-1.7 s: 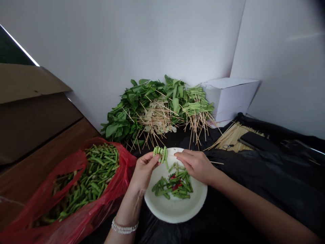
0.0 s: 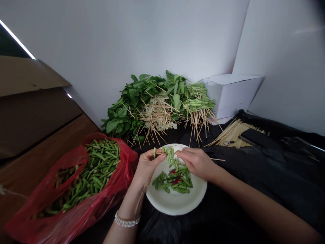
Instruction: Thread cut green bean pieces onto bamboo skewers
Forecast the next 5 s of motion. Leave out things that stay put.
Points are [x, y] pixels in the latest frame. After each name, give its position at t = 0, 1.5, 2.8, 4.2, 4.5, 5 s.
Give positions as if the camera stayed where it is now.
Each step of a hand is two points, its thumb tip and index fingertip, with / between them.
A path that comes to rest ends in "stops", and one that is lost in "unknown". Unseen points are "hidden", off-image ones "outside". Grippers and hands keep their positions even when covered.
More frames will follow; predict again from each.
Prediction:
cut green bean piece: hidden hidden [153, 147] [156, 147] [158, 148] [161, 149]
left hand: [167, 156]/[164, 151] [168, 164]/[171, 161] [155, 150]/[153, 143] [157, 152]/[155, 149] [159, 153]/[157, 150] [163, 154]/[161, 151]

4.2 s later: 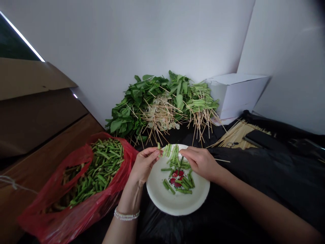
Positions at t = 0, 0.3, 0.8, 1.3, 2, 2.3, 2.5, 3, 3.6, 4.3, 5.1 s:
bamboo skewer with green beans: [174, 152] [175, 152] [174, 153] [176, 148] [175, 150] [175, 151] [175, 150] [175, 151] [175, 152] [170, 148] [193, 110]
cut green bean piece: [159, 147] [160, 147] [164, 149] [165, 144] [164, 147] [164, 147] [164, 147] [164, 148] [164, 149] hidden hidden
left hand: [160, 152]/[158, 149] [162, 153]/[159, 150] [165, 153]/[163, 151] [165, 169]/[169, 171] [157, 149]/[156, 144] [157, 149]/[156, 144] [157, 149]/[156, 144] [158, 148]/[157, 146] [161, 150]/[159, 148] [166, 153]/[164, 150] [168, 155]/[165, 145]
right hand: [187, 155]/[178, 156] [187, 155]/[179, 156] [186, 155]/[178, 156] [187, 152]/[179, 150] [187, 154]/[179, 152] [188, 154]/[179, 152] [188, 154]/[179, 152] [187, 155]/[178, 153] [187, 155]/[179, 156] [185, 153]/[178, 150] [199, 127]/[198, 131]

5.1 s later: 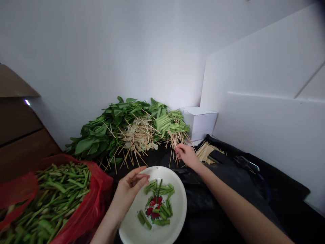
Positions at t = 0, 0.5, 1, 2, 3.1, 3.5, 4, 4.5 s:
bamboo skewer with green beans: [172, 134] [174, 131] [179, 130] [179, 130] [179, 130] [179, 130] hidden hidden
bamboo skewer: hidden hidden hidden hidden [174, 164] [178, 162] [171, 164] [184, 157]
left hand: [148, 178]/[145, 168] [150, 180]/[151, 177] [150, 180]/[151, 177] [152, 180]/[152, 176] [150, 197]/[155, 196] [151, 195]/[156, 193] [171, 205]/[174, 191] [149, 212]/[155, 216]
right hand: [177, 149]/[176, 153] [174, 137]/[175, 137] [178, 137]/[178, 136] [194, 160]/[190, 161] [178, 165]/[174, 168] [169, 159]/[164, 161] [167, 165]/[164, 166] [180, 159]/[175, 156]

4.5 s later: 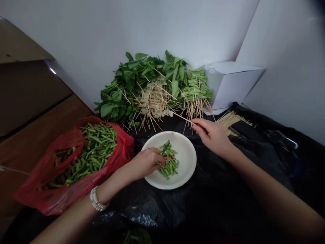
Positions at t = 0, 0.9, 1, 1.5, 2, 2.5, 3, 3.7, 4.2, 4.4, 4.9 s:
bamboo skewer: [198, 125] [183, 124] [184, 127] [187, 127] [190, 126] [192, 129] [194, 131] [194, 132] [193, 135] [193, 136] [191, 139]
cut green bean piece: hidden hidden hidden hidden hidden [154, 133] [155, 130] [156, 130] [155, 131] [156, 132] [165, 136]
left hand: [161, 164]/[166, 167] [165, 156]/[166, 155] [168, 155]/[172, 155] [174, 155]/[176, 158] [168, 151]/[173, 150] [156, 135]/[155, 133] [157, 133]/[155, 131] [158, 134]/[155, 131] [156, 134]/[154, 133] [157, 135]/[155, 134] [166, 137]/[165, 137]
right hand: [194, 127]/[188, 123] [175, 124]/[169, 121] [175, 126]/[171, 122] [178, 128]/[172, 124] [181, 126]/[174, 124] [180, 131]/[171, 126] [177, 134]/[170, 130] [177, 134]/[170, 131] [176, 137]/[170, 135] [175, 138]/[169, 136] [173, 139]/[168, 138]

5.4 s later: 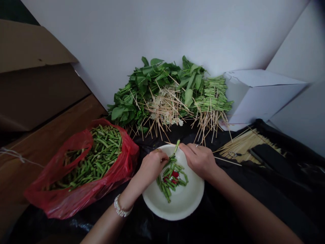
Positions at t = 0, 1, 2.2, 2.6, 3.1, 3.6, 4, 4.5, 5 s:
bamboo skewer: [202, 154] [201, 156] [200, 159] [200, 161] [193, 159] [193, 156] [193, 155] stops
cut green bean piece: [177, 146] [175, 149] [172, 154] [171, 155] [173, 153] [174, 151] [175, 150] [178, 147] [176, 149]
cut green bean piece: hidden [161, 152] [161, 150] [164, 150] [166, 151] [172, 150] [173, 150] [176, 146] [174, 149]
left hand: [168, 162]/[172, 163] [164, 155]/[163, 150] [163, 154]/[160, 150] [167, 156]/[164, 154] [168, 156]/[165, 153] [170, 175]/[174, 176] [167, 181]/[172, 184] [170, 167]/[173, 164] [156, 148]/[156, 143]
right hand: [184, 150]/[180, 146] [183, 154]/[178, 149] [179, 159]/[175, 153] [178, 160]/[174, 156] [180, 159]/[174, 156] [181, 155]/[177, 152] [180, 155]/[177, 152] [184, 151]/[181, 149] [183, 154]/[179, 150]

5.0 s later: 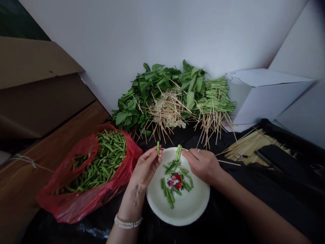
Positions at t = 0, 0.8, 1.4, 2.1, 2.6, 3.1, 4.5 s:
cut green bean piece: [158, 147] [158, 147] [159, 147] [160, 148] [172, 154] [174, 152] [177, 149]
left hand: [160, 151]/[160, 147] [158, 151]/[157, 146] [159, 152]/[158, 148] [160, 152]/[159, 150] [174, 161]/[172, 158] [175, 190]/[181, 191] [179, 172]/[183, 177]

